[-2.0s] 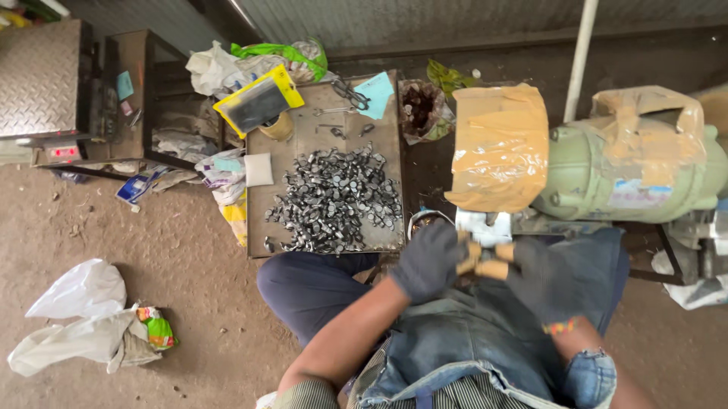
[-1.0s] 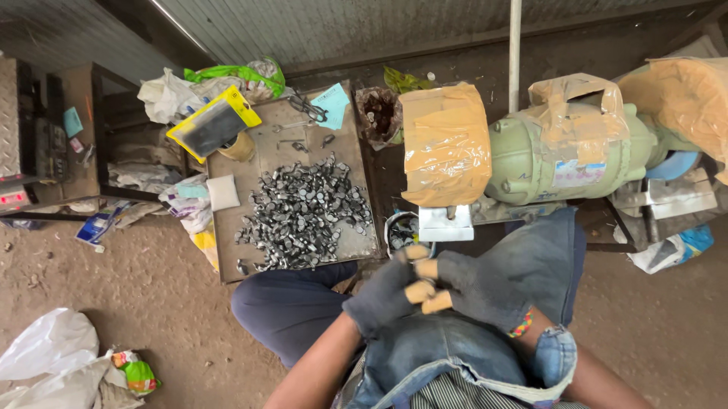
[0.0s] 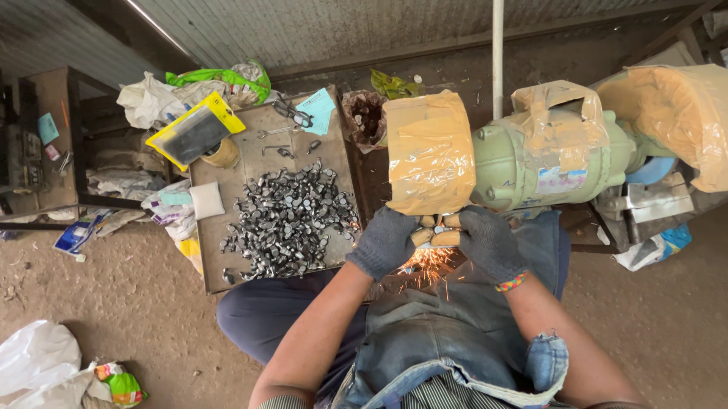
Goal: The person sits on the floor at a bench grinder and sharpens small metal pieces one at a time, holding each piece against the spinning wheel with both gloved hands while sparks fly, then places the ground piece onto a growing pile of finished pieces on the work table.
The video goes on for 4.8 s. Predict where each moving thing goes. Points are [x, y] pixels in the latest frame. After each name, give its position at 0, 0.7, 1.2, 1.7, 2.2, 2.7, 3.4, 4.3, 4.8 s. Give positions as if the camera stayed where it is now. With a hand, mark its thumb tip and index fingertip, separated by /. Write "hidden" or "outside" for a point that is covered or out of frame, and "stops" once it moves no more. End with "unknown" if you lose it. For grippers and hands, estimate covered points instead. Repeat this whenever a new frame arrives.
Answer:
small metal piece: hidden hidden [371, 258] [438, 233] [442, 227] [445, 226] [444, 239] hidden hidden
small metal piece: hidden hidden hidden hidden hidden hidden hidden [434, 267] [447, 229]
left hand: [421, 234]/[424, 217] [367, 261]/[372, 241] [373, 264]/[374, 245] [426, 239]/[422, 215] [429, 231]/[427, 210] [426, 228]/[427, 216] [427, 251]/[430, 236] [426, 268]/[427, 253] [428, 232]/[435, 220]
right hand: [441, 238]/[448, 220] [427, 284]/[434, 271] [415, 308]/[416, 272] [442, 245]/[449, 231] [439, 242]/[451, 225] [443, 239]/[452, 222] [445, 257]/[452, 239] [438, 289]/[436, 271] [447, 242]/[450, 223]

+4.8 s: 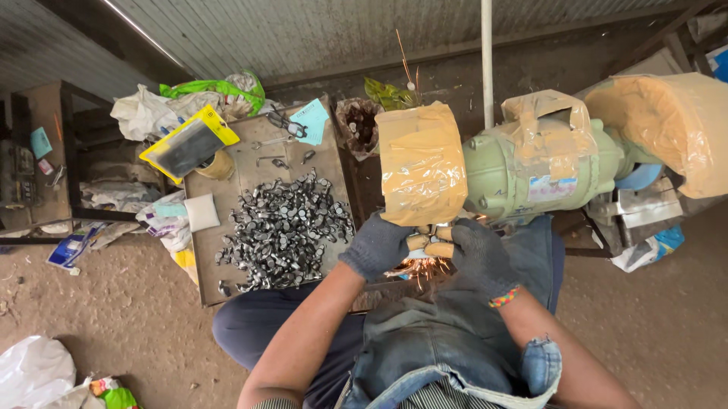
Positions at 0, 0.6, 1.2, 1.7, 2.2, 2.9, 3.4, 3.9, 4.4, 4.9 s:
small metal piece: hidden hidden [329, 235] [403, 298] [435, 242] [419, 285] hidden hidden hidden hidden
small metal piece: hidden hidden hidden hidden hidden hidden hidden [435, 257] [436, 239] [424, 283]
left hand: [415, 240]/[422, 228] [415, 247]/[414, 234] [347, 249]/[337, 230] [398, 303]/[401, 278] [423, 243]/[425, 231] [392, 296]/[400, 275] [345, 275]/[349, 257] [419, 266]/[416, 245] [419, 244]/[421, 226] [409, 305]/[411, 283]
right hand: [432, 249]/[435, 231] [434, 250]/[437, 234] [420, 298]/[427, 284] [414, 329]/[412, 301] [432, 254]/[440, 236] [426, 298]/[431, 282] [418, 307]/[424, 287] [439, 269]/[444, 254] [439, 249]/[437, 231] [433, 294]/[438, 281]

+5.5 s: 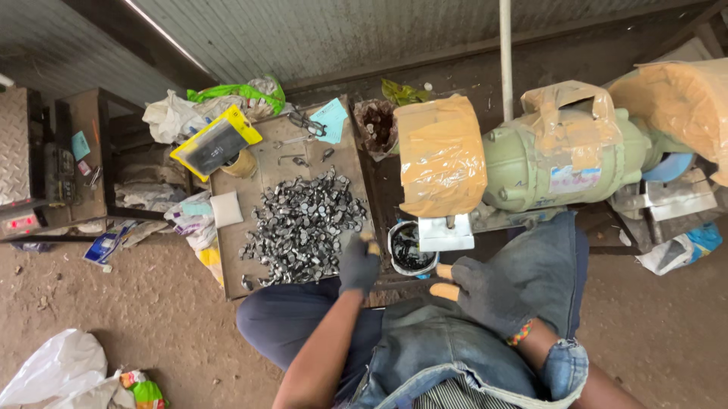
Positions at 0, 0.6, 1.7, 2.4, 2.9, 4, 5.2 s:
small metal piece: hidden hidden [354, 203] [456, 228] [450, 225] hidden hidden
small metal piece: hidden hidden hidden hidden hidden [370, 243] [459, 239]
left hand: [377, 246]/[375, 234] [447, 228]/[446, 215] [363, 224]/[368, 211] [447, 231]/[444, 216] [431, 234]/[436, 220] [370, 258]/[364, 245] [447, 247]/[437, 229]
right hand: [435, 292]/[440, 270] [456, 238]/[462, 221] [444, 288]/[449, 272] [455, 241]/[460, 228] [456, 241]/[453, 226] [450, 276]/[455, 257] [460, 253]/[468, 237]

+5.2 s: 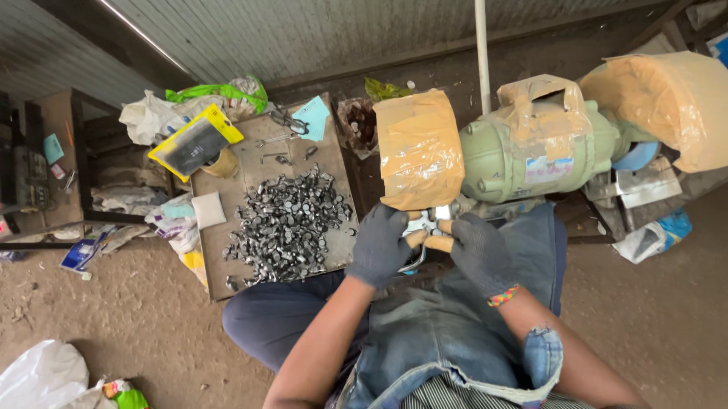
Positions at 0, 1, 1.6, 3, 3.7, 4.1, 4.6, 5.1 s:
small metal piece: hidden hidden hidden hidden [427, 262] [438, 220] [437, 240] hidden
left hand: [421, 236]/[412, 219] [374, 251]/[376, 227] [430, 265]/[429, 248] [353, 250]/[352, 227] [417, 269]/[418, 258] [426, 221]/[427, 210] [418, 257]/[421, 240] [325, 233]/[328, 223]
right hand: [434, 242]/[441, 226] [429, 273]/[431, 261] [436, 291]/[432, 259] [425, 279]/[431, 265] [430, 284]/[425, 268] [436, 233]/[441, 214] [439, 258]/[447, 239] [422, 283]/[429, 268]

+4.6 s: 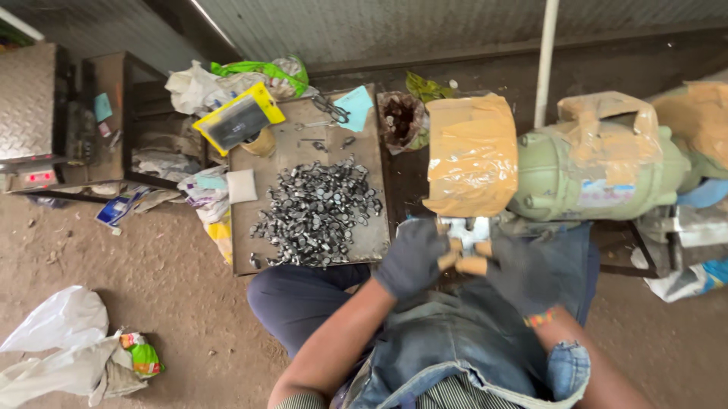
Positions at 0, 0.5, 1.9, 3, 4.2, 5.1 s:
small metal piece: hidden [354, 217] [451, 277] hidden hidden hidden
small metal piece: hidden hidden hidden hidden [372, 213] [473, 232]
left hand: [445, 264]/[450, 248] [354, 226]/[357, 217] [425, 280]/[428, 262] [465, 237]/[465, 213] [375, 220]/[370, 205] [461, 233]/[465, 220]
right hand: [466, 269]/[477, 251] [445, 290]/[454, 276] [456, 289]/[463, 272] [471, 249]/[482, 236] [452, 296]/[459, 281] [476, 244]/[477, 228]

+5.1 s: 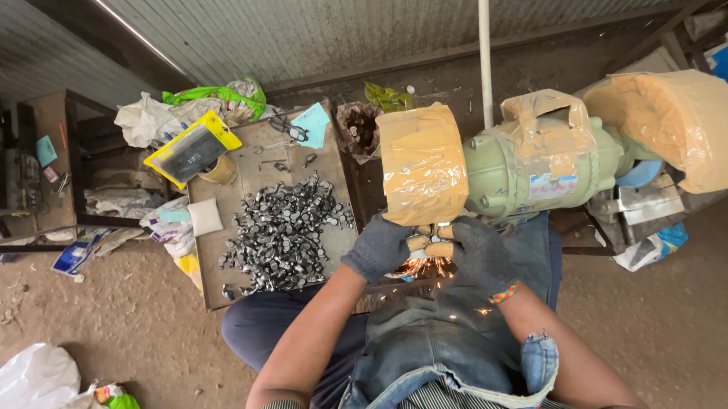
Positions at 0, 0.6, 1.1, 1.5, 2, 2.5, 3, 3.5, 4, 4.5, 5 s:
small metal piece: [435, 237] [421, 278] hidden hidden hidden hidden hidden hidden hidden hidden hidden
small metal piece: hidden hidden hidden [426, 264] [435, 236] [418, 277] hidden hidden hidden hidden hidden
small metal piece: hidden hidden hidden hidden hidden hidden [391, 278] [437, 238] [432, 243] hidden hidden
small metal piece: hidden hidden hidden [345, 220] [345, 220] [345, 220] [345, 220] [345, 220] [345, 220] [337, 214] [414, 299]
left hand: [423, 240]/[425, 227] [408, 294]/[408, 279] [345, 260]/[339, 234] [412, 262]/[400, 244] [420, 241]/[423, 229] [400, 302]/[400, 288] [393, 294]/[391, 269] [427, 240]/[425, 224] [416, 261]/[417, 246] [343, 238]/[346, 215] [400, 287]/[408, 270]
right hand: [439, 248]/[438, 233] [430, 290]/[433, 274] [421, 304]/[427, 285] [430, 282]/[432, 260] [437, 247]/[436, 230] [437, 291]/[436, 277] [419, 319]/[413, 285] [435, 253]/[440, 238] [434, 264]/[436, 247] [424, 304]/[429, 288] [414, 313]/[408, 288]

